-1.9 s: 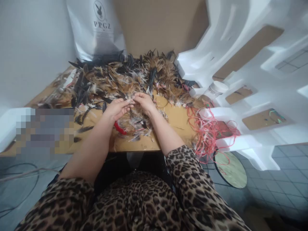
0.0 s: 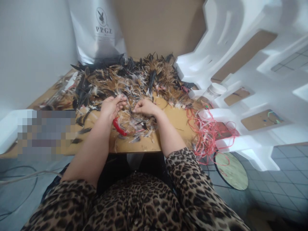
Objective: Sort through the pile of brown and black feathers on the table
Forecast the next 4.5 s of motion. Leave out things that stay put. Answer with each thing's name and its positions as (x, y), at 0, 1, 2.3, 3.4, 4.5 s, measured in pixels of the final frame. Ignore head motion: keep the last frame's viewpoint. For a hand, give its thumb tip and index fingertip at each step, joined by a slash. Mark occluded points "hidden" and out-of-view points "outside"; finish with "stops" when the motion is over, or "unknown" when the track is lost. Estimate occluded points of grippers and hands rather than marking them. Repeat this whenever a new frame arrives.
bunch of brown feathers: (116, 89) (126, 94) (126, 93) (125, 93) (131, 92)
left hand: (122, 95)/(121, 98) (132, 103)/(132, 104) (130, 101)/(131, 102) (130, 102)/(127, 103) (132, 105)/(132, 106)
right hand: (134, 111)/(136, 112) (139, 91)/(142, 94) (131, 97)/(133, 100) (129, 104)/(130, 101) (129, 99)/(135, 104)

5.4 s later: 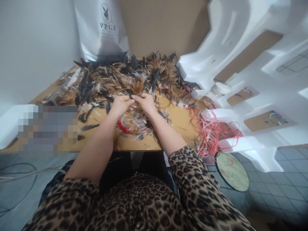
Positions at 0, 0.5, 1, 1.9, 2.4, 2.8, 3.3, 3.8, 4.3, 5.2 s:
bunch of brown feathers: (136, 88) (135, 87) (111, 81) (117, 84) (127, 89) (123, 85) (126, 86) (126, 86) (114, 81) (111, 81)
left hand: (137, 101)/(136, 102) (134, 98)/(135, 101) (116, 87)/(117, 89) (122, 92)/(123, 92) (129, 99)/(131, 98) (127, 93)/(127, 93) (129, 95)/(130, 95) (130, 97)/(130, 98) (118, 90)/(119, 90) (116, 89)/(117, 90)

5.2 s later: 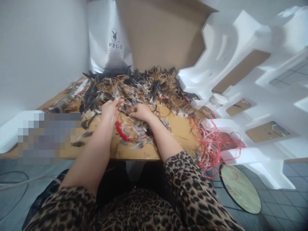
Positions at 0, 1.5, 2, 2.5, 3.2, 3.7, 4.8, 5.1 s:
bunch of brown feathers: (115, 90) (118, 90) (125, 93) (126, 93) (119, 88) (102, 87) (91, 86) (97, 87)
left hand: (119, 98)/(120, 99) (122, 98)/(122, 100) (127, 102)/(126, 103) (127, 101)/(127, 103) (123, 98)/(124, 100) (110, 94)/(111, 96) (98, 94)/(100, 96) (104, 95)/(105, 96)
right hand: (131, 114)/(133, 114) (137, 104)/(135, 103) (137, 102)/(136, 101) (131, 100)/(133, 103) (131, 102)/(130, 103) (132, 110)/(132, 113) (120, 106)/(119, 105) (137, 106)/(137, 107)

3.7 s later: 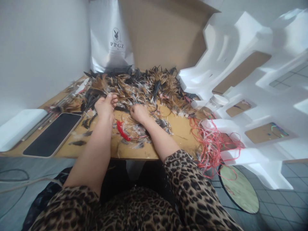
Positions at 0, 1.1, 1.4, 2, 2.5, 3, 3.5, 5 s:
bunch of brown feathers: (103, 87) (93, 85) (98, 86) (115, 89) (123, 92) (128, 95) (130, 96) (135, 96)
left hand: (111, 93)/(112, 96) (99, 93)/(101, 95) (105, 94)/(107, 95) (121, 98)/(121, 99) (127, 101)/(126, 102) (132, 105)/(132, 105) (130, 103)/(128, 104) (137, 107)/(135, 109)
right hand: (133, 110)/(133, 113) (121, 106)/(120, 105) (137, 105)/(137, 107) (146, 101)/(145, 101) (137, 110)/(139, 109) (143, 102)/(140, 102) (137, 106)/(135, 104) (138, 103)/(138, 105)

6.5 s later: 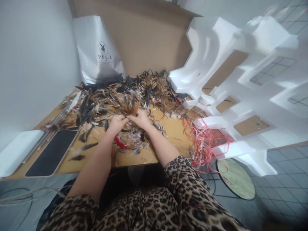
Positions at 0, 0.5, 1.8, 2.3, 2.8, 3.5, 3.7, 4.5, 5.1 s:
bunch of brown feathers: (129, 107) (131, 107) (123, 105) (127, 108) (130, 106) (128, 107) (128, 106) (127, 106) (125, 105)
left hand: (131, 120)/(130, 123) (130, 117)/(131, 120) (126, 114)/(123, 117) (128, 117)/(129, 116) (131, 116)/(130, 118) (130, 117)/(129, 118) (130, 117)/(130, 119) (128, 115)/(126, 117) (128, 116)/(126, 117)
right hand: (128, 116)/(129, 116) (130, 113)/(131, 115) (136, 111)/(138, 112) (131, 115)/(132, 115) (133, 110)/(136, 114) (130, 114)/(132, 115) (130, 114)/(133, 117) (131, 113)/(132, 114) (130, 114)/(130, 112)

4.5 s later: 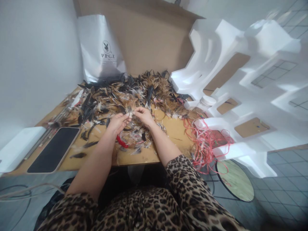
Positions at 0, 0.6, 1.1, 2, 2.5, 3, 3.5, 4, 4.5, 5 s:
bunch of brown feathers: (129, 105) (128, 104) (129, 105) (131, 105) (132, 106) (119, 101) (121, 100) (117, 100) (111, 97) (126, 105)
thin rubber band: hidden hidden hidden hidden hidden hidden (132, 145) (135, 117) (137, 115) (135, 117)
left hand: (130, 114)/(128, 116) (130, 115)/(128, 116) (132, 115)/(129, 117) (134, 118)/(134, 121) (133, 117)/(130, 120) (124, 110)/(124, 112) (125, 110)/(125, 111) (123, 108)/(124, 109) (119, 107)/(119, 107) (130, 116)/(131, 117)
right hand: (133, 112)/(134, 113) (132, 113)/(132, 111) (133, 112)/(135, 113) (132, 115)/(133, 116) (131, 114)/(132, 114) (125, 136)/(124, 137) (136, 145)/(135, 145) (136, 118)/(137, 118) (138, 114)/(139, 115) (137, 117)/(139, 118)

